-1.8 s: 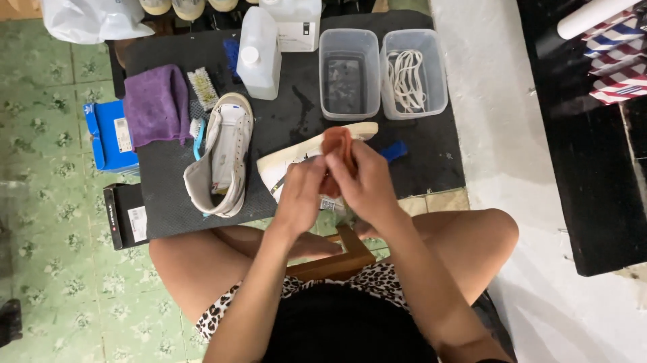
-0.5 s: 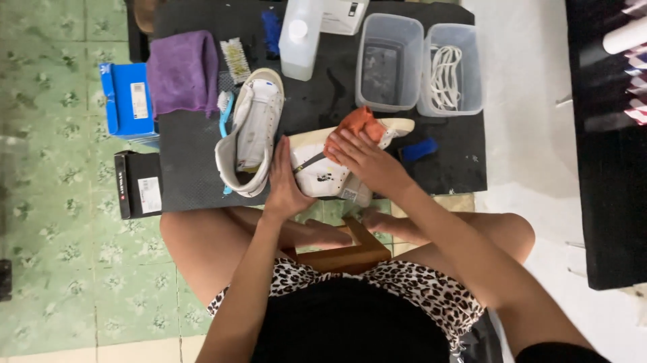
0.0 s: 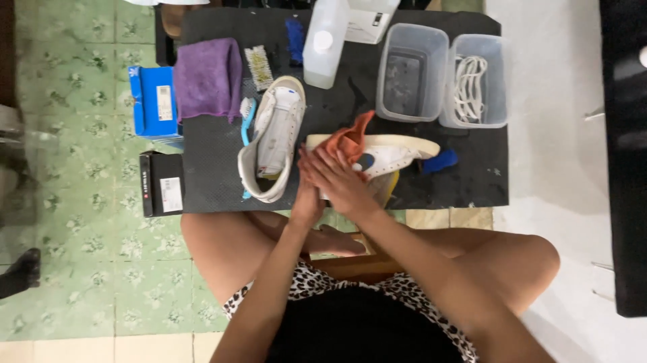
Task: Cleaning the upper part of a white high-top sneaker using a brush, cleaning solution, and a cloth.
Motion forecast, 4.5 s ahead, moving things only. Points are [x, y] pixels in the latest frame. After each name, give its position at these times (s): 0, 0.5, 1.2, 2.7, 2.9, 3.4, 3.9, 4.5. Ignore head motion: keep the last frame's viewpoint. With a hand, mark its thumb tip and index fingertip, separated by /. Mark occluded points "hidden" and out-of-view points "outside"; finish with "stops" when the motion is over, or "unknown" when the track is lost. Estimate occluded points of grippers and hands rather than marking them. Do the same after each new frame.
orange cloth: [341, 148] [332, 137] [347, 152] [450, 145] [492, 169] [477, 160] stops
wooden brush with blue bristles: [439, 162] [439, 162] [439, 162] [439, 162] [439, 162] [439, 162] [458, 151] [394, 149]
left hand: [320, 193]/[307, 155] [326, 185]/[305, 152] [320, 184]/[303, 146] [321, 183]/[301, 145] [322, 184]/[303, 145] [329, 182]/[307, 151] [333, 193]/[303, 157] [340, 192]/[326, 203]
right hand: [314, 185]/[304, 167] [336, 171]/[319, 144] [345, 194]/[332, 183] [436, 164]/[426, 141] [490, 163]/[490, 148] [440, 175]/[434, 151] [450, 163]/[474, 139] [392, 158]/[402, 139]

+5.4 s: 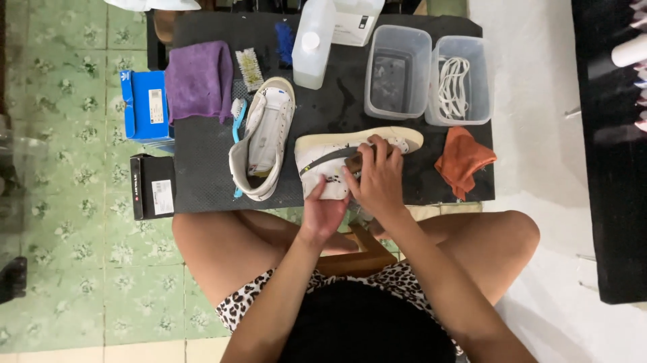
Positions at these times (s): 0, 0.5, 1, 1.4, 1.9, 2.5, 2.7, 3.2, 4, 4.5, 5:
white high-top sneaker: [342, 161] [347, 167] [348, 166] [348, 160] [347, 166] [348, 160] [347, 160] [354, 160] [361, 158] [358, 154] [356, 167]
wooden brush with blue bristles: [364, 158] [400, 155] [395, 163] [379, 164] [372, 153] [403, 159] [402, 158] [406, 161] [397, 169] [383, 181] [388, 190]
left hand: [328, 179]/[340, 172] [318, 176]/[336, 171] [318, 176]/[335, 174] [322, 175]/[337, 170] [322, 178]/[335, 170] [321, 176]/[332, 170] [320, 177]/[328, 170] [329, 176]/[336, 168] [340, 171]/[347, 160] [327, 165]/[334, 160] [329, 170]/[336, 162]
right hand: [343, 174]/[356, 154] [363, 169]/[375, 153] [356, 177]/[366, 162] [358, 169]/[366, 157] [350, 160]/[356, 141] [369, 171]/[376, 152] [375, 169]/[381, 153] [382, 166]/[391, 156] [364, 193]/[370, 167] [357, 220]/[351, 193] [359, 230]/[358, 204]

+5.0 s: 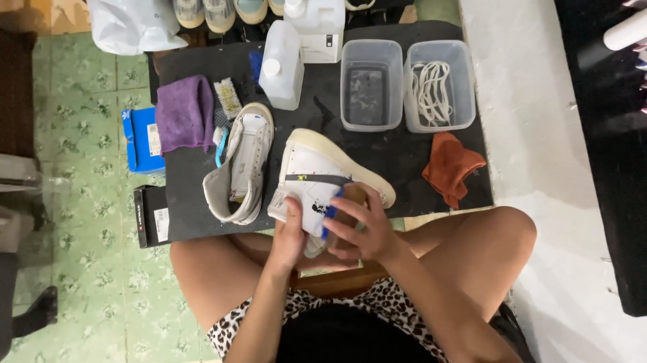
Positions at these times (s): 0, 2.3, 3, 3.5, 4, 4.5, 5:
white high-top sneaker: [323, 184] [328, 185] [329, 196] [330, 201] [323, 186] [319, 192] [313, 185]
wooden brush with blue bristles: [343, 209] [364, 191] [339, 196] [324, 201] [345, 188] [329, 195] [339, 194]
left hand: [291, 191]/[307, 180] [309, 237]/[306, 252] [336, 247]/[342, 236] [338, 245]/[346, 239] [321, 252]/[316, 265] [320, 255]/[305, 264] [327, 239]/[320, 210]
right hand: [328, 249]/[323, 222] [345, 220]/[351, 199] [328, 228]/[326, 203] [312, 215]/[316, 193] [336, 201]/[343, 180] [319, 197]/[329, 185] [331, 193]/[341, 174]

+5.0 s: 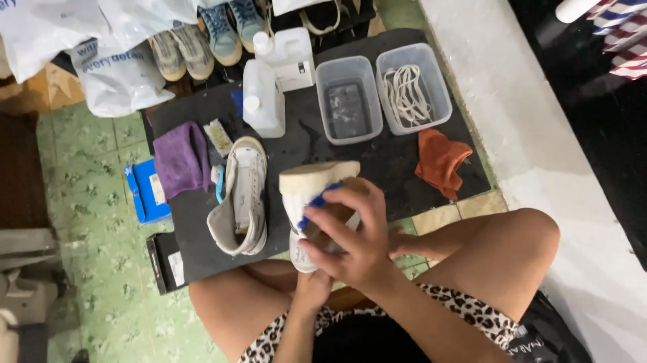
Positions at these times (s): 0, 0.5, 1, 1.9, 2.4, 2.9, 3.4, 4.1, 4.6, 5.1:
white high-top sneaker: [311, 204] [304, 205] [318, 198] [314, 212] [314, 217] [324, 208] [333, 212] [317, 208] [311, 214] [322, 214]
wooden brush with blue bristles: [329, 208] [326, 240] [329, 208] [361, 182] [362, 188] [335, 188] [341, 196] [335, 246] [431, 165] [400, 172]
left hand: [334, 253]/[323, 227] [306, 264]/[293, 218] [319, 263]/[324, 213] [304, 270]/[302, 213] [304, 272]/[302, 215] [326, 268]/[330, 223] [332, 270]/[333, 284] [263, 236]/[294, 205] [254, 240]/[278, 203] [260, 232]/[283, 199]
right hand: [322, 209]/[327, 189] [317, 260]/[326, 244] [317, 214]/[325, 193] [330, 192]/[340, 164] [331, 197]/[346, 171] [306, 208]/[306, 197] [320, 230]/[314, 213] [326, 267]/[330, 247] [429, 165]/[424, 163] [391, 185]/[408, 166]

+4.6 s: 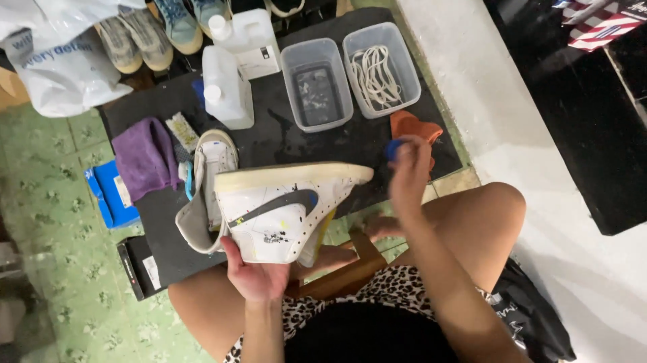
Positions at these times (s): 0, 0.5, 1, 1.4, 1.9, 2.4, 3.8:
white high-top sneaker: [283, 208] [295, 207] [300, 205] [321, 206] [289, 211] [278, 215] [322, 195]
orange cloth: [417, 134] [417, 134] [417, 147] [249, 208] [283, 211] [297, 192] [421, 148]
wooden brush with blue bristles: [398, 150] [374, 158] [367, 165] [367, 165] [367, 165] [367, 165] hidden
left hand: [225, 239]/[248, 199] [231, 231]/[254, 194] [262, 245]/[270, 202] [287, 254]/[297, 211] [265, 261]/[279, 205] [257, 270]/[269, 206] [293, 258]/[296, 224]
right hand: [399, 150]/[395, 148] [367, 172]/[382, 151] [431, 144]/[437, 148] [265, 224]/[253, 206] [314, 234]/[288, 215] [298, 209]/[279, 181] [363, 157]/[345, 160]

